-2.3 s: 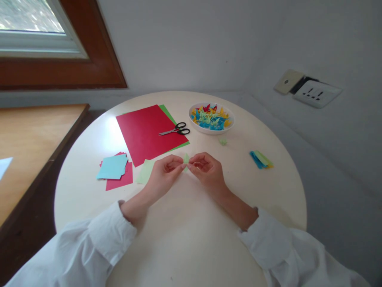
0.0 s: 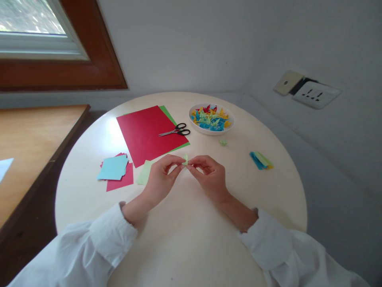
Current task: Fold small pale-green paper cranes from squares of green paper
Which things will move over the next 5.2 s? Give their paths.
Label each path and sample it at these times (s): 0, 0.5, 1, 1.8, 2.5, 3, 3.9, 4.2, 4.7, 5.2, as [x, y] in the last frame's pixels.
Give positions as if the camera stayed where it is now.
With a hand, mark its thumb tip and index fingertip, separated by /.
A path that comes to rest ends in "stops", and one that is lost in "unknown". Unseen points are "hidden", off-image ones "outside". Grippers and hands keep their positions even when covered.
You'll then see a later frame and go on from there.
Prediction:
right hand: [187, 166]/[190, 163] [186, 166]/[191, 164] [187, 167]/[192, 166] [187, 166]/[201, 161] [186, 165]/[202, 162] [186, 164]/[204, 160] [180, 167]/[181, 167] [183, 166]/[185, 170] stops

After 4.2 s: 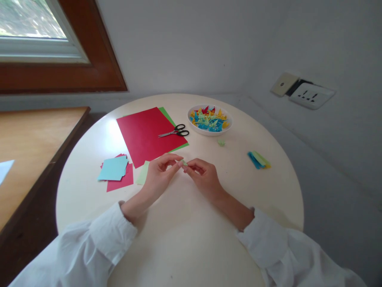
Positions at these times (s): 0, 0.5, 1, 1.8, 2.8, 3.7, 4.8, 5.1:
left hand: [184, 162]/[183, 160] [182, 161]/[181, 162] [182, 162]/[181, 159] [184, 164]/[183, 165] [183, 163]/[180, 164] [185, 165]/[183, 162] [184, 164]/[182, 165] [184, 166]/[185, 167]
right hand: [182, 166]/[184, 170] [184, 166]/[185, 167] [184, 166]/[185, 169] [185, 166]/[185, 165] [185, 166]/[186, 165] [185, 166]/[191, 168] [183, 168]/[185, 168] [187, 166]/[186, 169]

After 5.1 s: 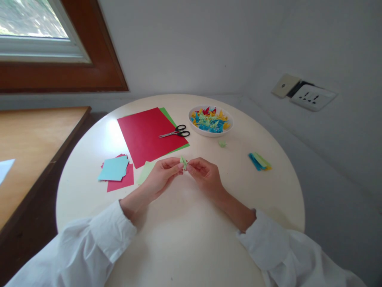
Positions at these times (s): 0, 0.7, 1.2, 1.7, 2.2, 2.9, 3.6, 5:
left hand: [185, 166]/[185, 167] [186, 166]/[184, 170] [187, 166]/[184, 170] [188, 165]/[185, 169] [188, 164]/[190, 165] [188, 165]/[192, 165] [187, 165]/[192, 162] [188, 167]/[184, 167]
right hand: [187, 166]/[187, 169] [187, 167]/[189, 166] [185, 166]/[186, 164] [187, 165]/[188, 168] [187, 166]/[187, 163] [188, 166]/[186, 162] [189, 166]/[181, 160] [188, 165]/[189, 167]

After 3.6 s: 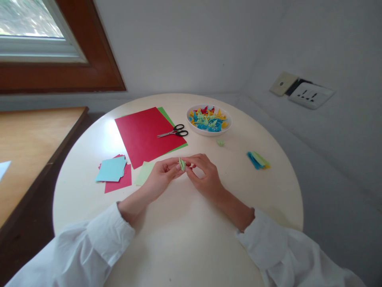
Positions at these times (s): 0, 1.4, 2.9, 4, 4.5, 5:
left hand: [185, 165]/[191, 162] [187, 167]/[182, 167] [185, 168]/[182, 166] [184, 170]/[183, 168] stops
right hand: [188, 166]/[179, 161] [186, 165]/[187, 168] [185, 166]/[186, 169] [186, 168]/[191, 172] stops

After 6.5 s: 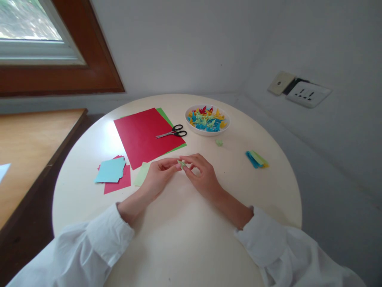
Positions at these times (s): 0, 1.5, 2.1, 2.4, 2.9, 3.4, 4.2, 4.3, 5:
left hand: [184, 165]/[184, 162] [182, 167]/[181, 165] [183, 165]/[181, 164] [184, 166]/[182, 165] [181, 163]/[180, 166] [178, 162]/[178, 165] [177, 160]/[176, 163] stops
right hand: [185, 167]/[177, 159] [186, 167]/[183, 168] [187, 169]/[184, 170] [183, 168]/[184, 170] [186, 168]/[184, 167] [188, 166]/[189, 166] [191, 166]/[192, 164] [190, 166]/[192, 163] [186, 162]/[189, 170]

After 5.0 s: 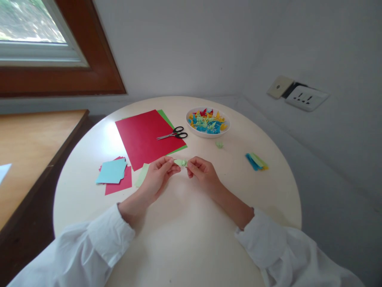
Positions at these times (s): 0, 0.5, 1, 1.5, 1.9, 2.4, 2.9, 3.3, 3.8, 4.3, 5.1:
small pale-green paper crane: [182, 163] [182, 162] [185, 161] [183, 160] [182, 162] [183, 163] [206, 147] [237, 139] [232, 146] [232, 148] [230, 150]
left hand: [176, 159]/[175, 164] [176, 159]/[174, 163] [175, 160]/[176, 164] [175, 158]/[174, 164] [177, 161]/[177, 165] [181, 163]/[180, 166] [189, 172]/[187, 179] [194, 178]/[190, 185] [190, 171]/[187, 179] stops
right hand: [186, 163]/[190, 171] [188, 161]/[191, 171] [190, 158]/[193, 169] [198, 154]/[198, 163] [185, 165]/[192, 171] [191, 162]/[189, 166] [214, 147]/[211, 149] [244, 140]/[241, 143] [237, 146]/[235, 149] [238, 144]/[235, 146] [227, 149]/[223, 149]

